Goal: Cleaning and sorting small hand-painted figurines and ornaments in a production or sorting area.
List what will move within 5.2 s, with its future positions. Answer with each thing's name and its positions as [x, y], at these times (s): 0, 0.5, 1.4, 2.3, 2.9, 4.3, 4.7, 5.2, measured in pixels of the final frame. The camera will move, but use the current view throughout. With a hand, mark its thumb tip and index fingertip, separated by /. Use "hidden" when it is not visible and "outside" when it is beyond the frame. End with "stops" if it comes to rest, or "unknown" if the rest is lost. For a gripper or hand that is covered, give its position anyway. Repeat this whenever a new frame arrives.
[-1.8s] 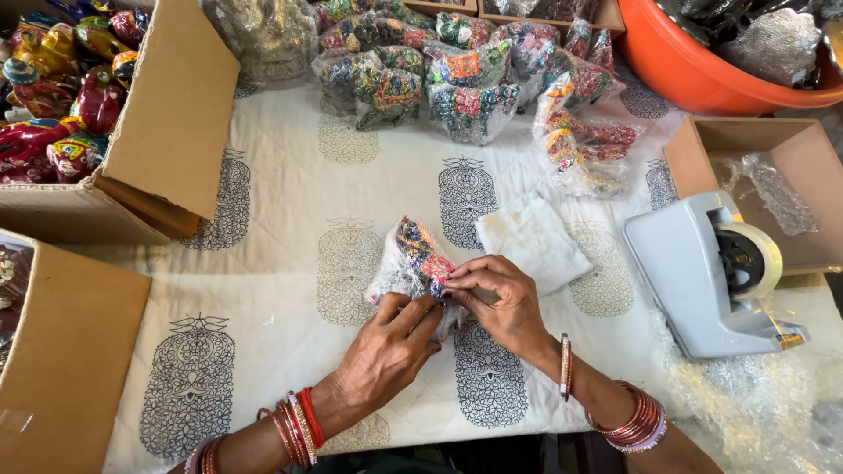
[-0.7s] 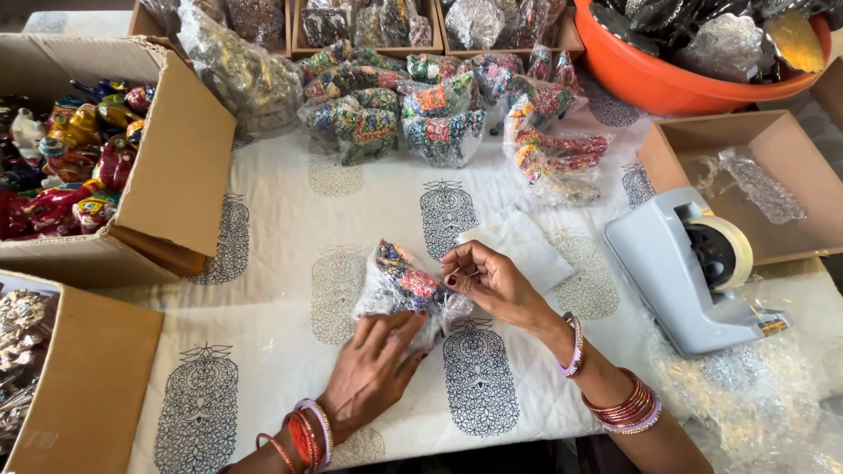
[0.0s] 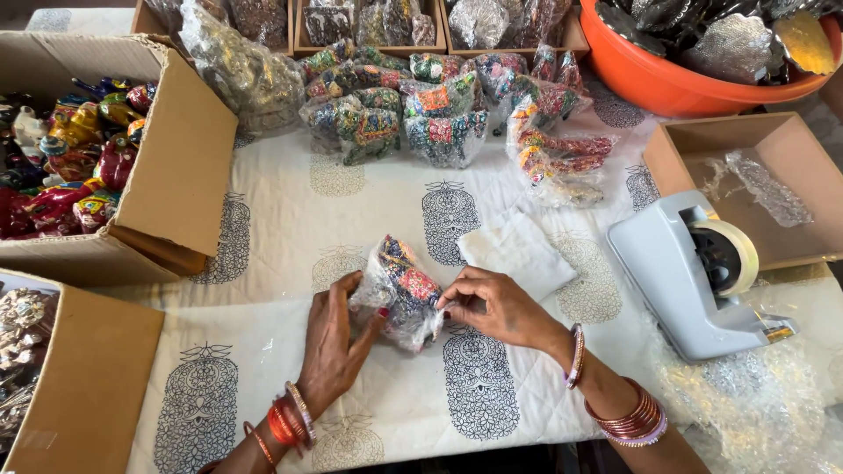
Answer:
plastic-wrapped painted animal figurine, blue with pink saddle: [402, 292] [401, 294] [442, 245] [472, 242] [412, 225] [422, 230] [420, 226] [418, 223]
left hand: [382, 315]/[354, 275] [385, 317]/[349, 258] [381, 237]/[361, 202] [429, 270]/[424, 252] [362, 238]/[351, 213] [368, 238]/[372, 223] [365, 230]/[377, 222] [364, 225]/[369, 218]
right hand: [447, 316]/[441, 305] [456, 302]/[449, 277] [476, 256]/[461, 242] [459, 284]/[458, 253] [466, 269]/[474, 229] [462, 267]/[471, 232] [446, 249]/[460, 194] [444, 238]/[441, 219]

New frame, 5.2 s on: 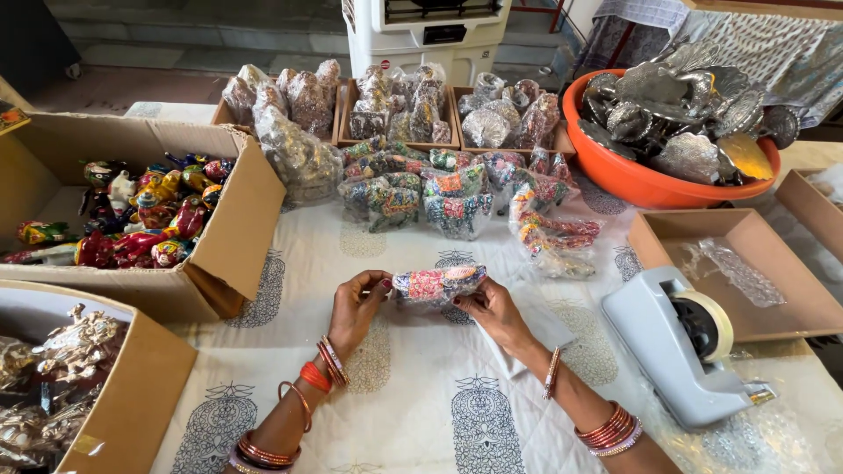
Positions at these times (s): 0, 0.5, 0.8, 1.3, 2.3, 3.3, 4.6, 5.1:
plastic-wrapped painted animal figurine, blue with pink saddle: [435, 286] [435, 291] [436, 286] [462, 246] stops
left hand: [388, 284]/[392, 279] [393, 296]/[397, 285] [394, 295]/[404, 284] [427, 247]/[429, 239] [451, 262]/[438, 233] [443, 258]/[429, 225] [446, 255]/[436, 234] [451, 260]/[440, 221]
right hand: [456, 300]/[454, 284] [457, 304]/[454, 289] [455, 303]/[454, 288] [485, 262]/[489, 242] [482, 266]/[481, 249] [488, 264]/[496, 227] [492, 267]/[500, 238] [494, 272]/[492, 245]

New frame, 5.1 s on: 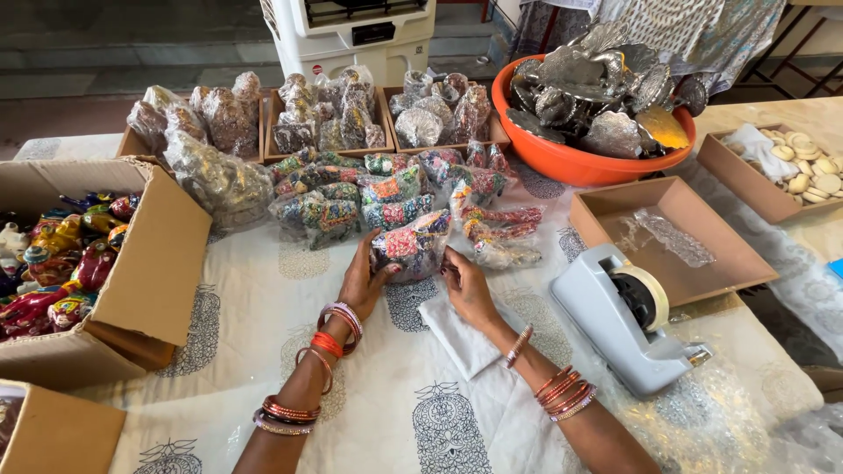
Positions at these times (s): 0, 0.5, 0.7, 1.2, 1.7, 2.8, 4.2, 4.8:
plastic-wrapped painted animal figurine, blue with pink saddle: [410, 250] [416, 254] [417, 255] [413, 254] [412, 260] [420, 250] [393, 225] [390, 228]
left hand: [397, 269]/[381, 230] [387, 274]/[389, 234] [383, 277]/[387, 235] [380, 276]/[383, 233] [392, 285]/[368, 228] [402, 256]/[403, 230] [361, 223]/[397, 224] [354, 227]/[384, 232]
right hand: [444, 273]/[439, 247] [440, 270]/[438, 262] [440, 271]/[440, 260] [439, 270]/[440, 265] [436, 278]/[437, 262] [420, 270]/[429, 251] [407, 264]/[409, 254] [404, 270]/[409, 264]

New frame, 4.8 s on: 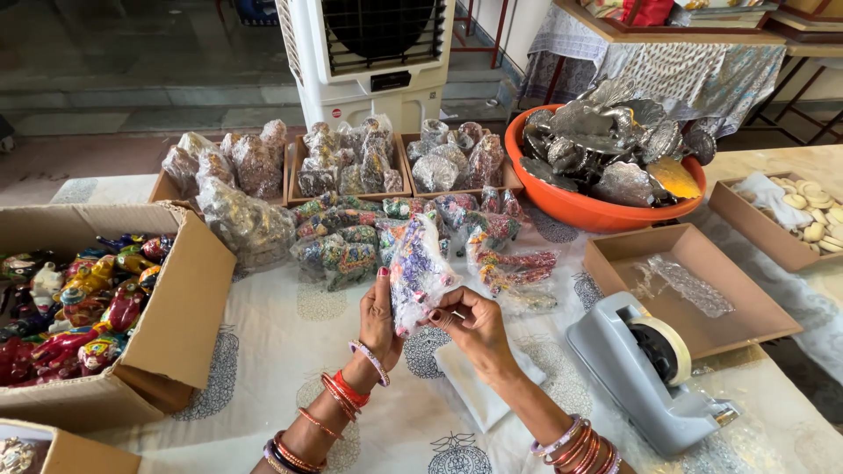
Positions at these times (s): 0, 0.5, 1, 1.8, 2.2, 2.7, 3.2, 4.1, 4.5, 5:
plastic-wrapped painted animal figurine, blue with pink saddle: [418, 274] [421, 269] [423, 274] [421, 275] [424, 277] [420, 273] [421, 277] [416, 264] [427, 273] [445, 281]
left hand: [383, 272]/[411, 277] [386, 267]/[420, 271] [387, 271]/[419, 279] [382, 270]/[407, 278] [387, 271]/[411, 277] [380, 268]/[401, 271] [387, 273]/[408, 278] [392, 273]/[391, 259] [420, 296]/[405, 267] [435, 303]/[427, 273]
right hand: [432, 316]/[436, 310] [462, 293]/[472, 276] [460, 290]/[459, 278] [468, 296]/[462, 282] [470, 297]/[467, 287] [443, 313]/[438, 284] [432, 311]/[425, 282] [492, 274]/[514, 229] [529, 255]/[531, 235] [520, 256]/[519, 243]

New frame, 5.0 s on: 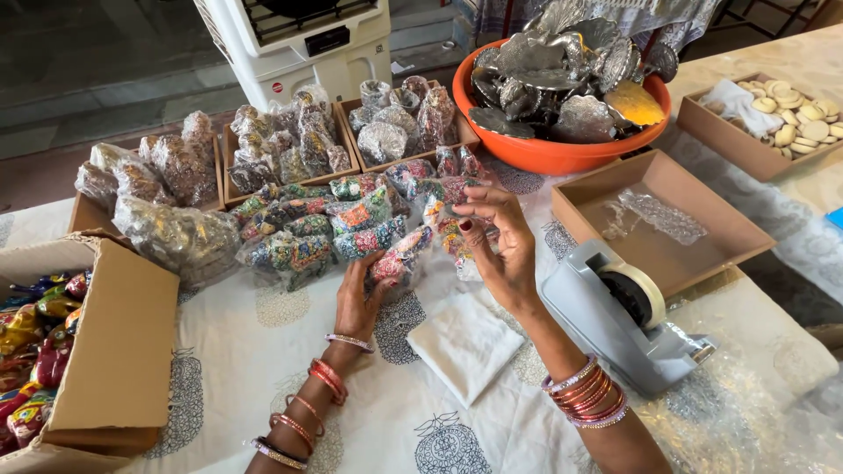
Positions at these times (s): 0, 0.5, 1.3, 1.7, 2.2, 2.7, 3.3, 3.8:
left hand: [395, 283]/[380, 253] [399, 291]/[373, 247] [369, 292]/[319, 249] [362, 300]/[313, 259] [322, 401]/[254, 357] outside/[296, 425] [390, 410]/[368, 356] [399, 397]/[388, 362]
right hand: [463, 225]/[459, 211] [463, 223]/[459, 210] [499, 259]/[559, 177] [472, 310]/[547, 222] [537, 363]/[604, 269] outside/[593, 467] outside/[464, 396] outside/[242, 472]

